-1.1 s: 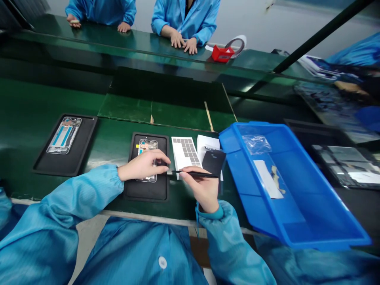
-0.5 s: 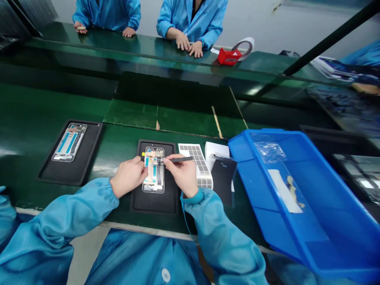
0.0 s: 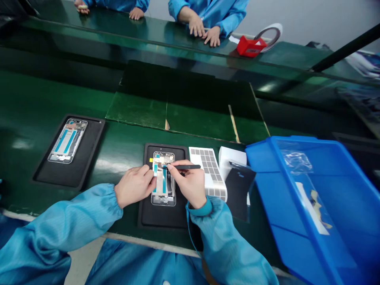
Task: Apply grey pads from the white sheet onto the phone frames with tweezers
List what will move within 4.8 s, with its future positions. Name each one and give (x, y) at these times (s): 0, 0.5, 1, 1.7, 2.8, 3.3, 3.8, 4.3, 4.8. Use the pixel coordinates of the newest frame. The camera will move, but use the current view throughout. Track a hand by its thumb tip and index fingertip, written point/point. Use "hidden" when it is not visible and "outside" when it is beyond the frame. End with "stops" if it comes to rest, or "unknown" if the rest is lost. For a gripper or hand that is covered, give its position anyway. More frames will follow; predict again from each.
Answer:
left hand: (154, 177)/(150, 180) (154, 176)/(150, 180) (154, 177)/(150, 180) (154, 177)/(150, 180) (154, 176)/(150, 180) (154, 176)/(156, 168) (156, 177)/(159, 167) stops

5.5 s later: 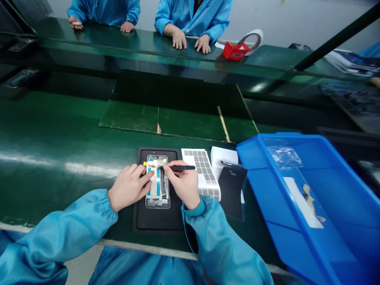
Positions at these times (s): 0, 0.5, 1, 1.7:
black tray with phone frame: (157, 188) (157, 188) (158, 188) (108, 180)
left hand: (150, 181)/(154, 172) (150, 181)/(152, 175) (143, 171)/(140, 171) (92, 161)/(85, 169)

